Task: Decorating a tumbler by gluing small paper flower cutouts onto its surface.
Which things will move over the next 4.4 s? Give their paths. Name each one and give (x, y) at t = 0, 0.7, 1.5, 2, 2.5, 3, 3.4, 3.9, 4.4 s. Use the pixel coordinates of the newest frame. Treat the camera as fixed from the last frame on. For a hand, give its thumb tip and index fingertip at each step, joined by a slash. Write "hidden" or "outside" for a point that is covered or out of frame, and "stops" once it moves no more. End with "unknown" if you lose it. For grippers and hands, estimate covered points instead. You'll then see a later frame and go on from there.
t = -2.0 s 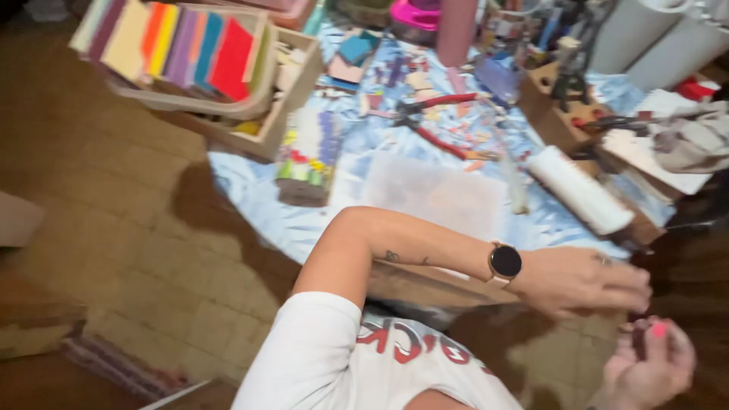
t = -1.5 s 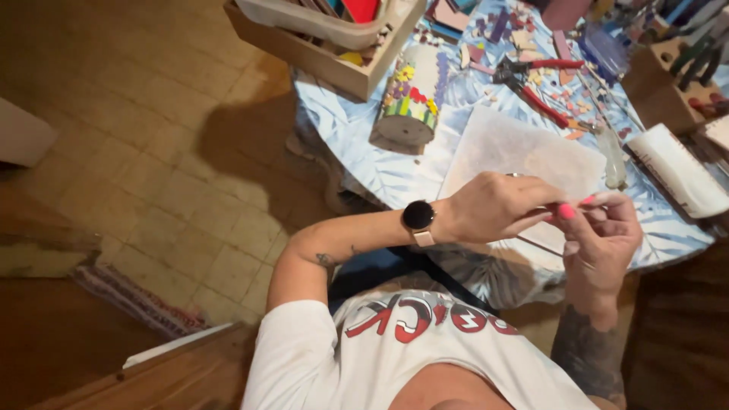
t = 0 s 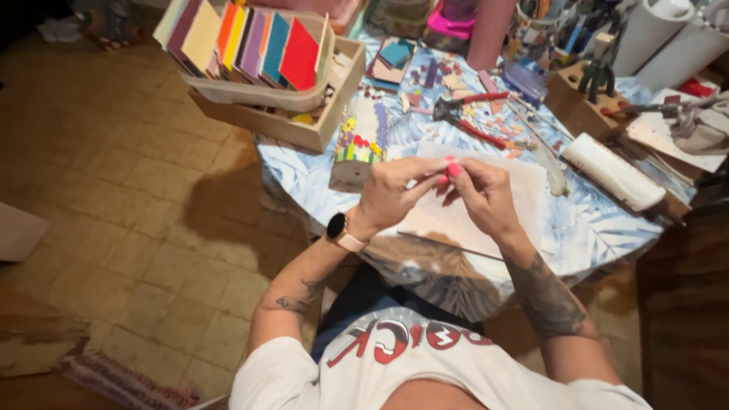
left hand: (444, 180)/(450, 166) (446, 191)/(448, 174) (472, 295)/(476, 254) (466, 297)/(477, 253) (466, 298)/(475, 252) (466, 297)/(474, 251) (465, 297)/(474, 249) (465, 298)/(473, 249) (473, 230)/(478, 200)
right hand: (451, 166)/(442, 183) (446, 178)/(438, 195) (471, 226)/(480, 229) (503, 258)/(509, 257) (445, 202)/(454, 204) (432, 178)/(439, 180) (513, 254)/(521, 257) (467, 208)/(476, 211) (492, 214)/(484, 226)

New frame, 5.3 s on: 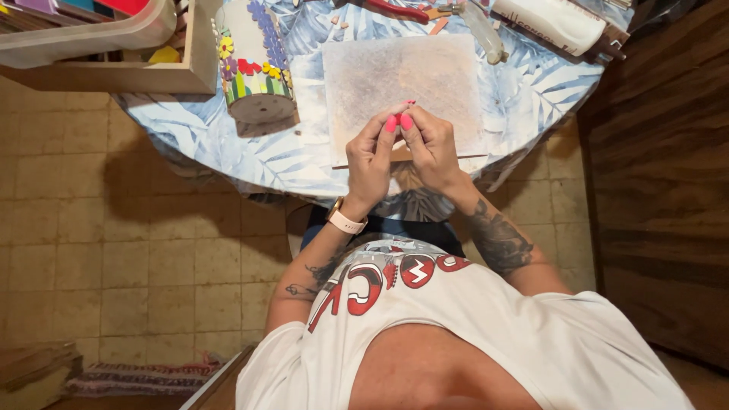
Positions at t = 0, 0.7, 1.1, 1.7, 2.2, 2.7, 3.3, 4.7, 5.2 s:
left hand: (394, 120)/(404, 104) (394, 126)/(408, 110) (395, 126)/(414, 113) (405, 112)/(415, 138) (399, 117)/(417, 142) (418, 136)/(421, 123) (419, 131)/(426, 128) (415, 148)/(422, 133) (418, 151)/(418, 135)
right hand: (401, 115)/(394, 136) (404, 124)/(395, 145) (409, 125)/(397, 139) (408, 135)/(396, 145) (417, 140)/(403, 147) (428, 135)/(412, 135) (424, 137)/(409, 141) (426, 138)/(421, 154) (428, 135)/(420, 157)

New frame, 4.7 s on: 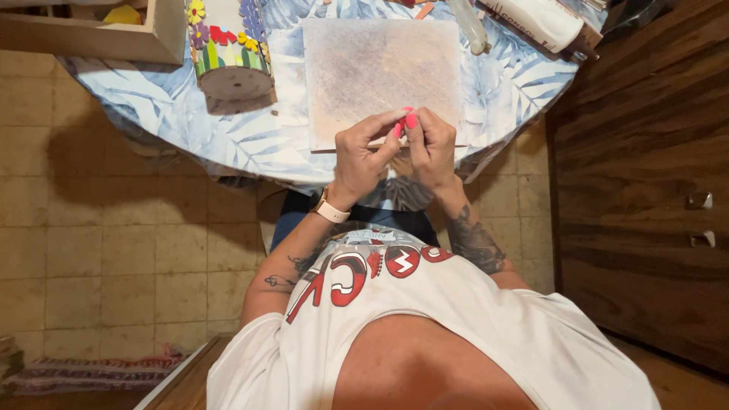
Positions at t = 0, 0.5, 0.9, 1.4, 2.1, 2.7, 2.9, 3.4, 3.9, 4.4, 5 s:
small red petal-shaped tile piece: (402, 122) (402, 124) (402, 123) (398, 125) hidden hidden hidden (377, 79) (375, 80) hidden hidden
left hand: (399, 128)/(407, 112) (402, 130)/(404, 113) (399, 130)/(403, 115) (396, 137)/(398, 115) (405, 190)/(403, 142) (404, 192)/(401, 138) (402, 191)/(400, 139) (399, 192)/(402, 137) (404, 189)/(401, 136) (391, 161)/(382, 125) (362, 124)/(359, 99)
right hand: (410, 117)/(404, 136) (412, 115)/(402, 138) (409, 112)/(396, 135) (398, 118)/(395, 145) (419, 127)/(424, 126) (449, 128)/(456, 130) (354, 70)/(359, 68) (449, 93)/(452, 91) (383, 73)/(380, 60) (374, 75)/(380, 64) (355, 121)/(360, 112)

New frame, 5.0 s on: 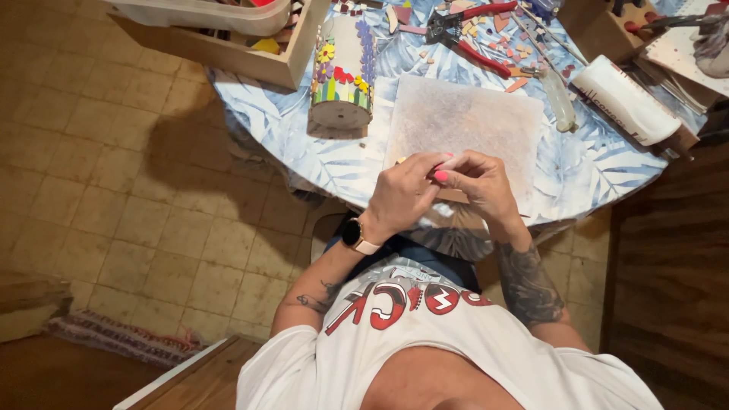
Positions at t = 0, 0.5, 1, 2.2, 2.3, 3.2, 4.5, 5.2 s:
left hand: (445, 179)/(449, 158) (438, 154)/(442, 134) (436, 151)/(440, 134) (441, 153)/(440, 139) (440, 153)/(439, 139) (430, 168)/(436, 153) (410, 214)/(405, 173) (310, 87)/(298, 71)
right hand: (436, 175)/(443, 167) (441, 142)/(462, 131) (439, 141)/(458, 131) (450, 141)/(455, 137) (451, 140)/(454, 137) (438, 152)/(438, 171) (521, 171)/(519, 163) (344, 48)/(343, 43)

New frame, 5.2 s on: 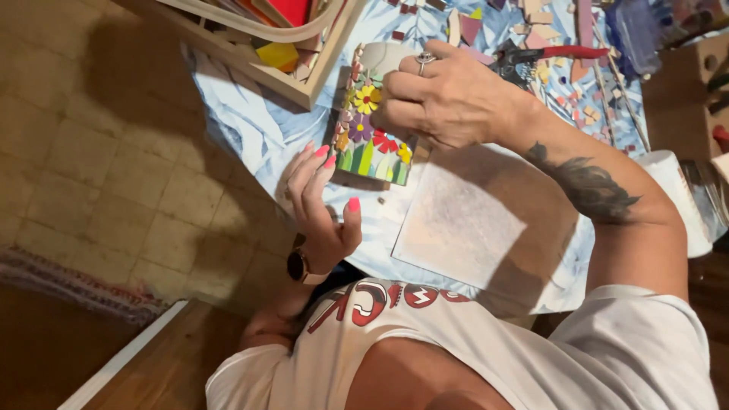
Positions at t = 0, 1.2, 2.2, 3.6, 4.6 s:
small red petal-shaped tile piece: hidden (384, 114) (383, 115) (572, 96) (495, 252)
left hand: (348, 201)/(331, 163) (348, 185)/(337, 152) (346, 180)/(336, 152) (357, 197)/(339, 171) (469, 303)/(484, 286)
right hand: (396, 117)/(395, 108) (396, 112)/(392, 101) (397, 116)/(388, 105) (585, 101)/(580, 98) (510, 253)/(497, 253)

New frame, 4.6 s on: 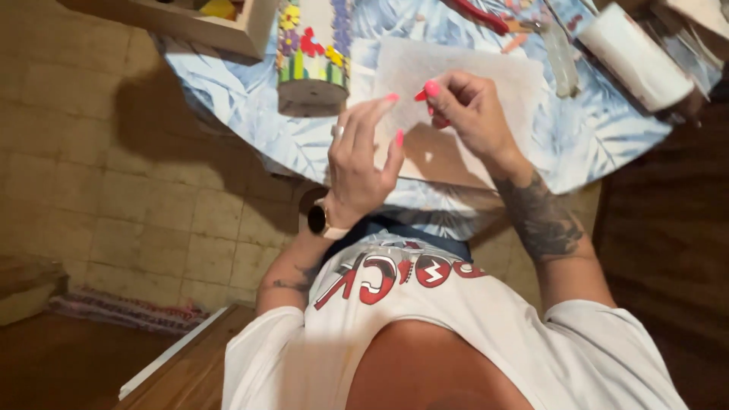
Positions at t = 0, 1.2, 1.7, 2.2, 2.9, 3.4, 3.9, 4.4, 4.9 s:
small red petal-shaped tile piece: (420, 97) hidden hidden hidden hidden hidden hidden (437, 162) hidden
left hand: (394, 131)/(392, 100) (426, 174)/(424, 153) (436, 226)/(441, 180) (433, 229)/(438, 179) (434, 232)/(439, 180) (433, 231)/(437, 179) (434, 172)/(452, 142) (434, 177)/(443, 142) (446, 189)/(455, 164)
right hand: (429, 88)/(427, 103) (434, 144)/(435, 161) (427, 123)/(443, 124) (483, 178)/(496, 175) (488, 181)/(500, 180) (450, 141)/(462, 142) (441, 155)/(436, 176) (440, 150)/(438, 179) (451, 168)/(456, 180)

